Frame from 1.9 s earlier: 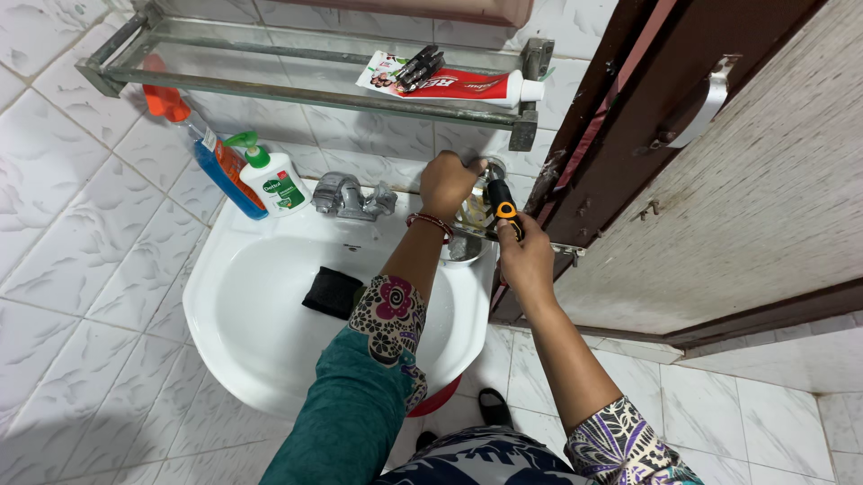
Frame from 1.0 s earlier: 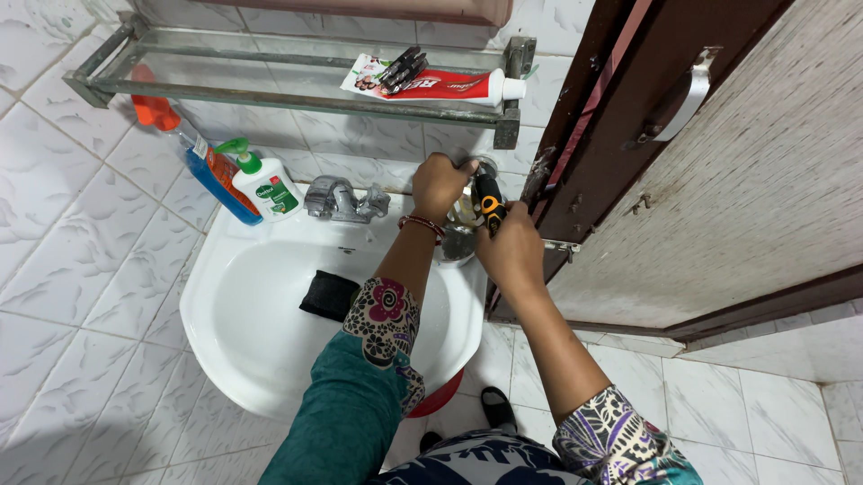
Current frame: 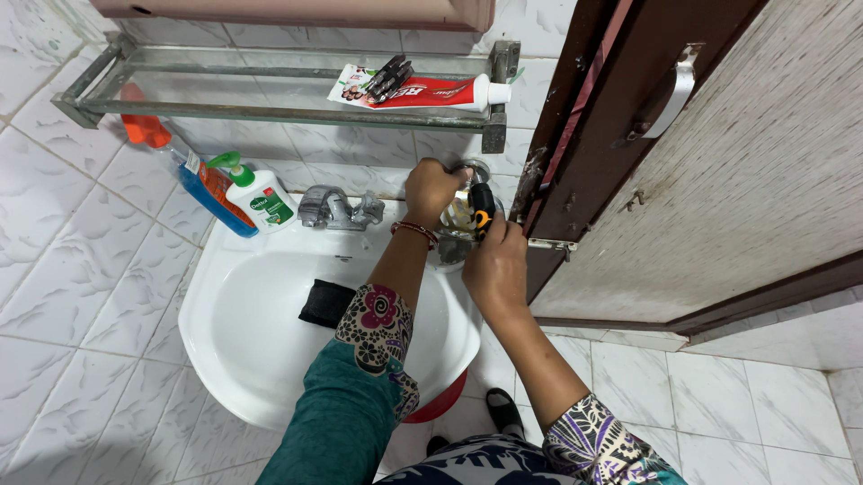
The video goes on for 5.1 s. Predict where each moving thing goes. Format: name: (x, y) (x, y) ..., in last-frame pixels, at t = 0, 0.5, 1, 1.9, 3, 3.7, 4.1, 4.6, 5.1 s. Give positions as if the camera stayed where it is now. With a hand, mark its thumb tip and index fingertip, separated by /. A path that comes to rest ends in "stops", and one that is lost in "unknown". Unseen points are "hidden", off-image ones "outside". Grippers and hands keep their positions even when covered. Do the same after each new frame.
right hand: (479, 248)/(499, 212) (481, 250)/(490, 209) (468, 245)/(492, 209) (466, 230)/(485, 207) (494, 215)/(475, 219) (476, 217)/(481, 215) (475, 219)/(482, 215) (476, 220)/(485, 214) (484, 219)/(483, 217)

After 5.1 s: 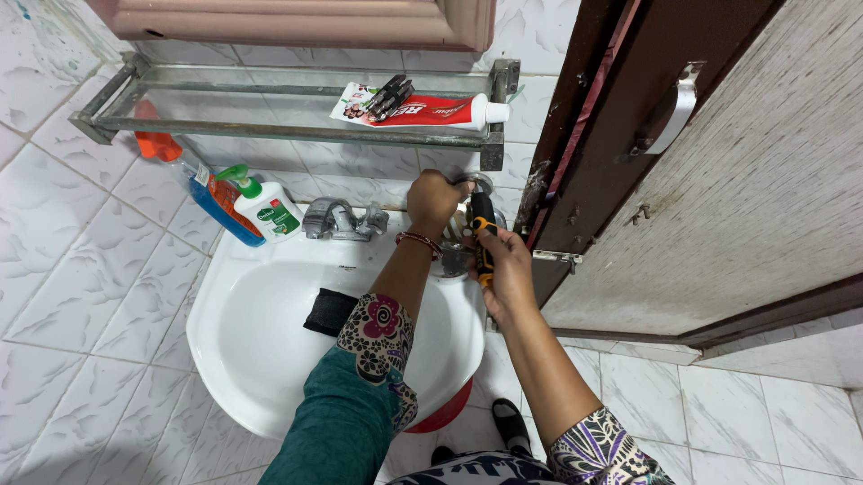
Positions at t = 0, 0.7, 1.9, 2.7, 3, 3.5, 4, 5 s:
black and orange screwdriver: (483, 229) (481, 228) (483, 223) (483, 227) (478, 230) (482, 232) (508, 232) (492, 224)
left hand: (473, 186)/(448, 188) (473, 188)/(450, 190) (473, 189)/(446, 189) (474, 187)/(451, 188) (473, 186)/(459, 186) (474, 188)/(458, 187) (476, 185)/(456, 197) (475, 200)/(462, 200)
right hand: (485, 232)/(485, 230) (486, 225)/(479, 230) (478, 217)/(471, 230) (486, 218)/(475, 232) (485, 219)/(472, 232) (485, 219)/(473, 230) (499, 243)/(505, 233) (485, 231)/(497, 221)

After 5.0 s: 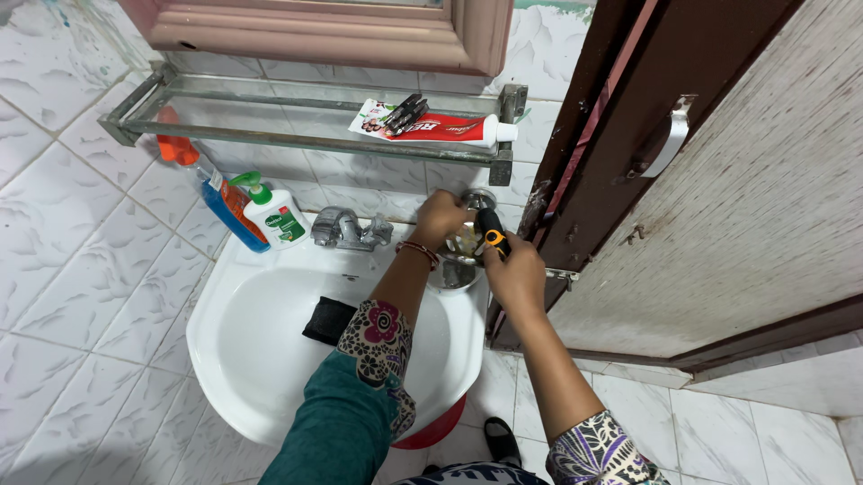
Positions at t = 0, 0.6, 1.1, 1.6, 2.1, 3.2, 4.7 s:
black and orange screwdriver: (494, 238) (489, 239) (492, 238) (489, 237) (489, 235) (482, 230) (469, 315)
left hand: (476, 216)/(464, 215) (476, 212)/(466, 219) (476, 211)/(466, 219) (477, 210)/(467, 218) (478, 209)/(467, 216) (475, 209)/(468, 207) (470, 286)/(481, 280)
right hand: (487, 245)/(498, 235) (483, 246)/(497, 236) (486, 247)/(503, 235) (485, 247)/(504, 231) (485, 246)/(504, 232) (476, 237)/(489, 240) (462, 328)/(454, 323)

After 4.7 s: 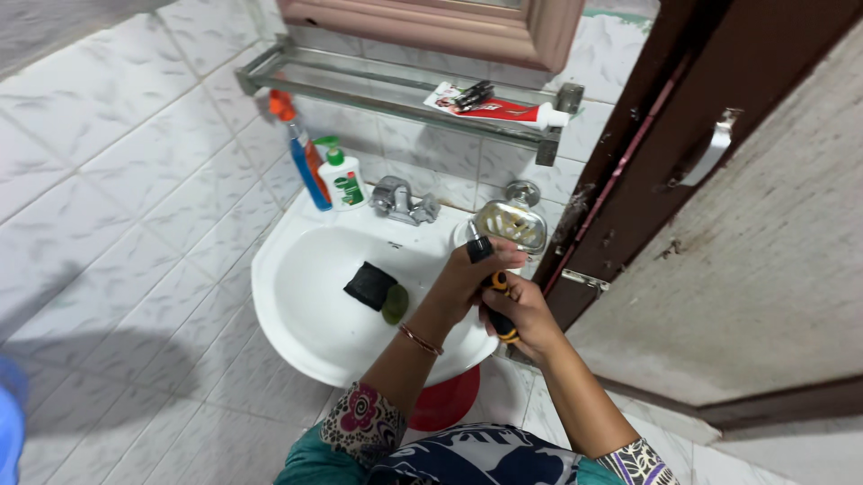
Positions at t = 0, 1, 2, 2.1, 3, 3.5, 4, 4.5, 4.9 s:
black and orange screwdriver: (495, 283) (459, 314) hidden hidden outside outside outside outside outside
left hand: (501, 253)/(512, 253) (492, 311)/(480, 313) (538, 484)/(526, 461) outside/(535, 465) outside outside outside outside outside
right hand: (487, 294)/(480, 291) (555, 237)/(551, 237) (565, 473)/(575, 474) (574, 468)/(581, 469) outside outside outside outside outside

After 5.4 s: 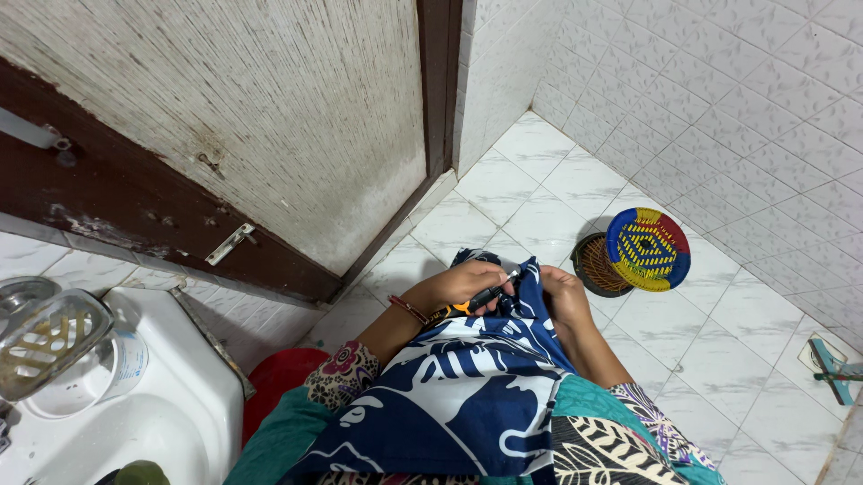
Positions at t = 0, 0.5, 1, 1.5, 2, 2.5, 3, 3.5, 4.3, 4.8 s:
black and orange screwdriver: (467, 306) (465, 309) (466, 300) (468, 306) (479, 272) (411, 306) (325, 359) outside outside outside
small metal screwdriver bit: hidden hidden hidden hidden hidden (422, 245) (289, 295) outside outside outside
left hand: (504, 274)/(507, 294) (506, 280)/(500, 300) (502, 269)/(505, 282) (504, 291)/(508, 293) (504, 276)/(496, 277) (425, 249)/(428, 254) (290, 299)/(309, 302) outside outside outside
right hand: (532, 278)/(524, 274) (522, 280)/(515, 277) (518, 277)/(508, 268) (523, 278)/(515, 276) (519, 271)/(506, 268) (461, 252)/(450, 239) (306, 288)/(294, 291) outside outside outside

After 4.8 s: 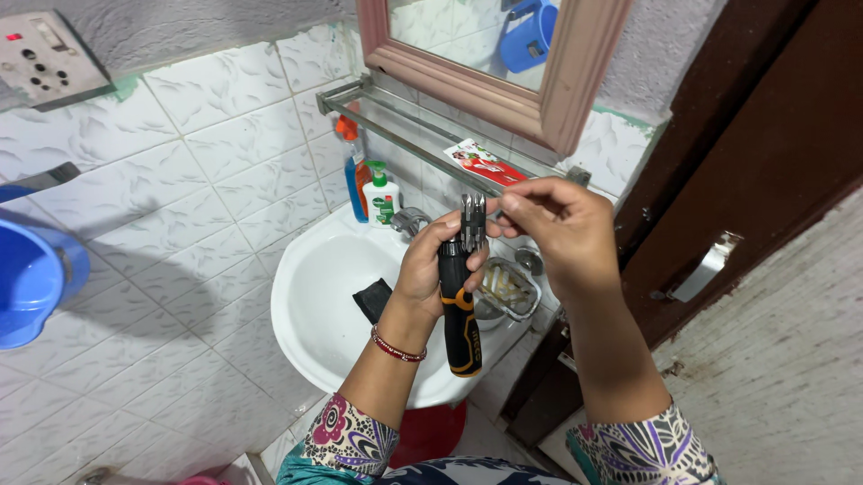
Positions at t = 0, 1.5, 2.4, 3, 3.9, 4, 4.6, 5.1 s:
black and orange screwdriver: (457, 300) (461, 310) (469, 285) (472, 257) hidden hidden hidden hidden
black holder with screwdriver bits: (473, 224) (493, 244) (510, 235) (503, 237) (504, 245) (505, 247) (507, 252) (512, 239)
small metal screwdriver bit: (494, 203) (508, 225) hidden hidden hidden hidden hidden hidden
left hand: (455, 222)/(489, 209) (488, 229)/(516, 240) (529, 254)/(507, 219) (522, 253)/(501, 217) (521, 257)/(487, 185) (524, 260)/(488, 183) (522, 271)/(491, 188) (520, 258)/(481, 175)
right hand: (510, 199)/(507, 191) (517, 237)/(508, 218) (543, 239)/(535, 222) (531, 244)/(530, 233) (497, 215)/(498, 211) (495, 218)/(497, 215) (501, 228)/(508, 223) (528, 207)/(527, 202)

